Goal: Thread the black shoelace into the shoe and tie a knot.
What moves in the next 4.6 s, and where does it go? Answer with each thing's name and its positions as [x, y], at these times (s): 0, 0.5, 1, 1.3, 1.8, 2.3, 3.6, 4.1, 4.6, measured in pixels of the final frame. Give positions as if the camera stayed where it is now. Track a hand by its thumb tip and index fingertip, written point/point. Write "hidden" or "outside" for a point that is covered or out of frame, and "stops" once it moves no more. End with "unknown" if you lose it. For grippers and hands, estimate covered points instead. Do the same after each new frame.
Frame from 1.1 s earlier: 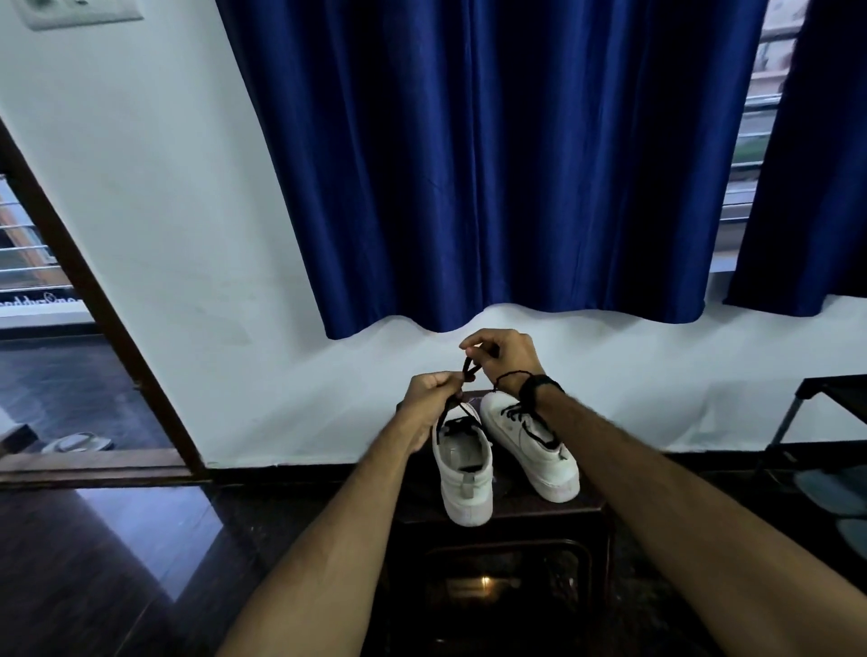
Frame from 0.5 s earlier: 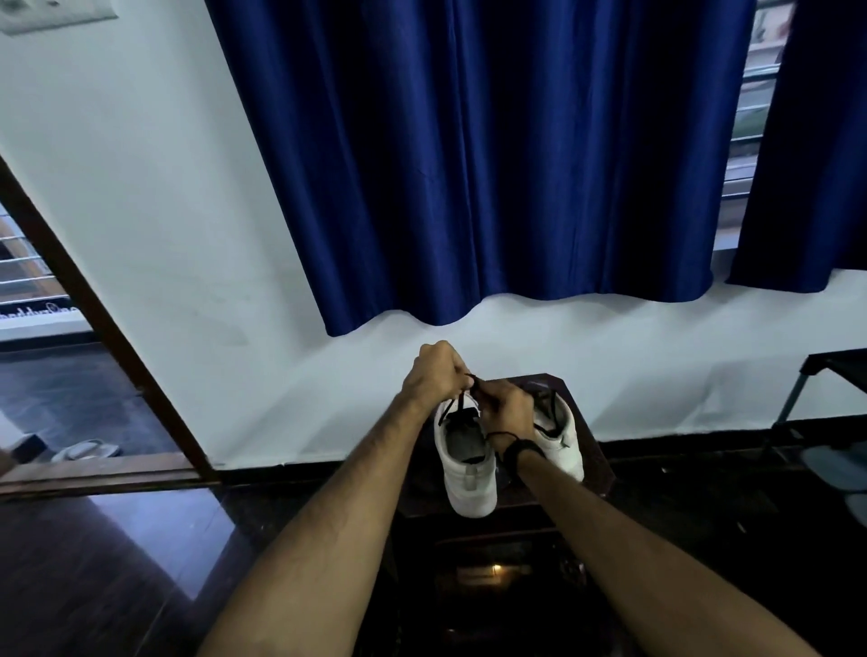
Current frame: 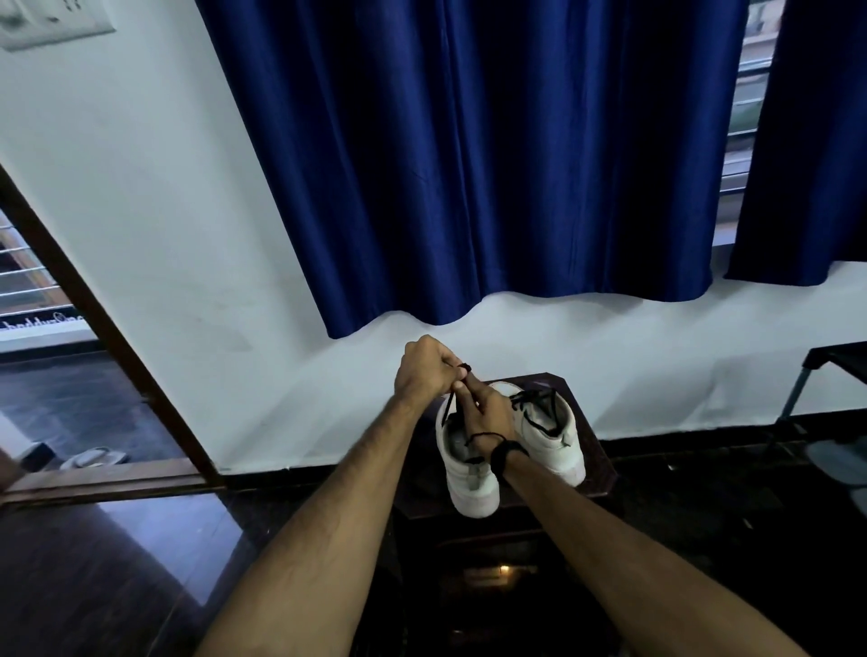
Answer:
white sneaker: [467, 461] [467, 461] [467, 461] [467, 461] [467, 461] [467, 461] [466, 441] [693, 363] outside
white sneaker: [545, 431] [545, 431] [545, 431] [545, 431] [545, 431] [545, 431] [519, 437] [831, 374] outside
black shoelace: [458, 385] [461, 391] [453, 431] [455, 421] [457, 421] [453, 430] [464, 417] [695, 342] outside
left hand: [462, 374]/[461, 371] [455, 392]/[442, 381] [440, 442]/[445, 445] [435, 445]/[447, 440] [439, 450]/[438, 444] [443, 443]/[442, 431] [486, 477]/[483, 464] [690, 417]/[704, 411] outside
right hand: [458, 382]/[450, 373] [457, 380]/[452, 386] [465, 450]/[459, 450] [462, 459]/[465, 453] [464, 452]/[463, 449] [461, 444]/[457, 444] [519, 478]/[516, 449] [753, 417]/[745, 391] outside

